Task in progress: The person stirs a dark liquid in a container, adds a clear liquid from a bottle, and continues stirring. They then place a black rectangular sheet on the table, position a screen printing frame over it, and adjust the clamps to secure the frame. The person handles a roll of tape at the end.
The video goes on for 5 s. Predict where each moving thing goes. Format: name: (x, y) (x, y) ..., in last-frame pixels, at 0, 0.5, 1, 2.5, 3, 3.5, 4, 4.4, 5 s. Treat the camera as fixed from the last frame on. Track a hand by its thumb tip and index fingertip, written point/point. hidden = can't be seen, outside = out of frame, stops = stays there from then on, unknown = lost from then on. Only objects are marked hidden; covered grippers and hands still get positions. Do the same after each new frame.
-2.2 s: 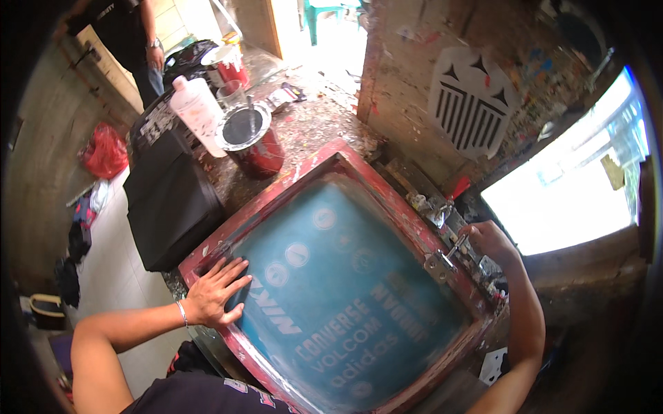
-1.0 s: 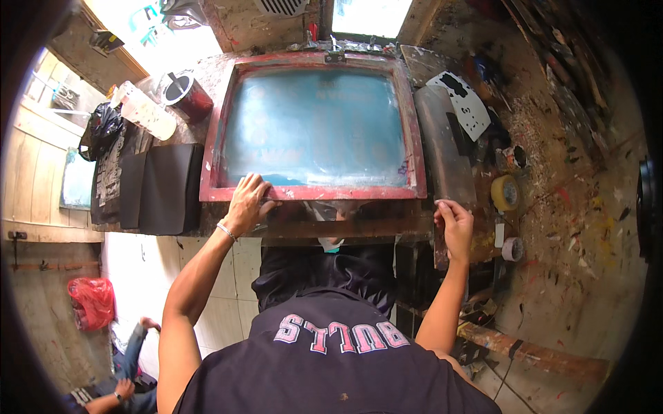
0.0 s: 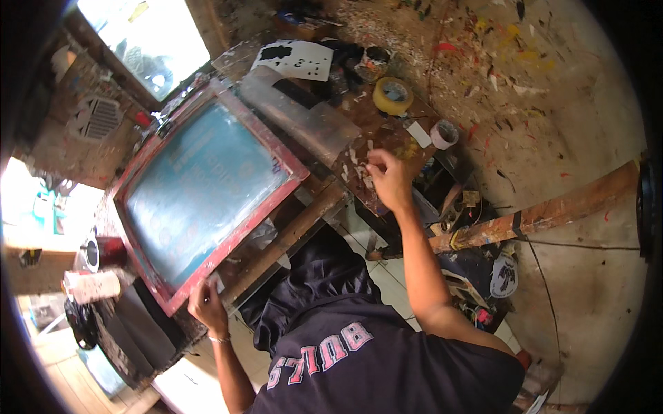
roll of yellowish packing tape: (393, 95) (393, 89) (244, 217) (272, 299) (294, 311) stops
left hand: (215, 280)/(208, 279) (274, 261)/(263, 246) (234, 251)/(202, 222) (273, 302)/(259, 291) (291, 311)/(281, 299) (295, 312)/(288, 303) (293, 313)/(288, 305) (284, 316)/(285, 313) (281, 318)/(280, 318)
right hand: (366, 164)/(371, 160) (384, 107)/(390, 101) (270, 249)/(259, 227) (282, 308)/(275, 301) (297, 321)/(293, 314) (299, 320)/(295, 314) (299, 323)/(295, 315) (300, 331)/(297, 318) (301, 334)/(302, 318)

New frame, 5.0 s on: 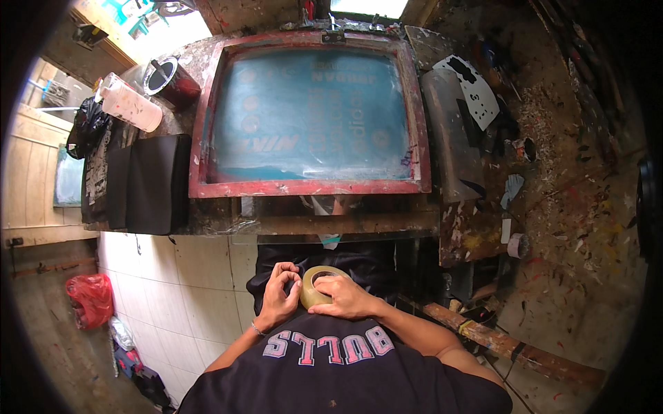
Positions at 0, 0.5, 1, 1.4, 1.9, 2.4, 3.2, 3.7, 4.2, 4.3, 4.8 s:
left hand: (299, 282)/(298, 281) (301, 283)/(303, 278) (301, 283)/(305, 276) (306, 284)/(310, 279) (307, 282)/(310, 275) (306, 283)/(308, 275) (304, 278)/(303, 280) (301, 279)/(302, 280) (300, 279)/(303, 271) (301, 281)/(305, 270) (302, 285)/(303, 279)

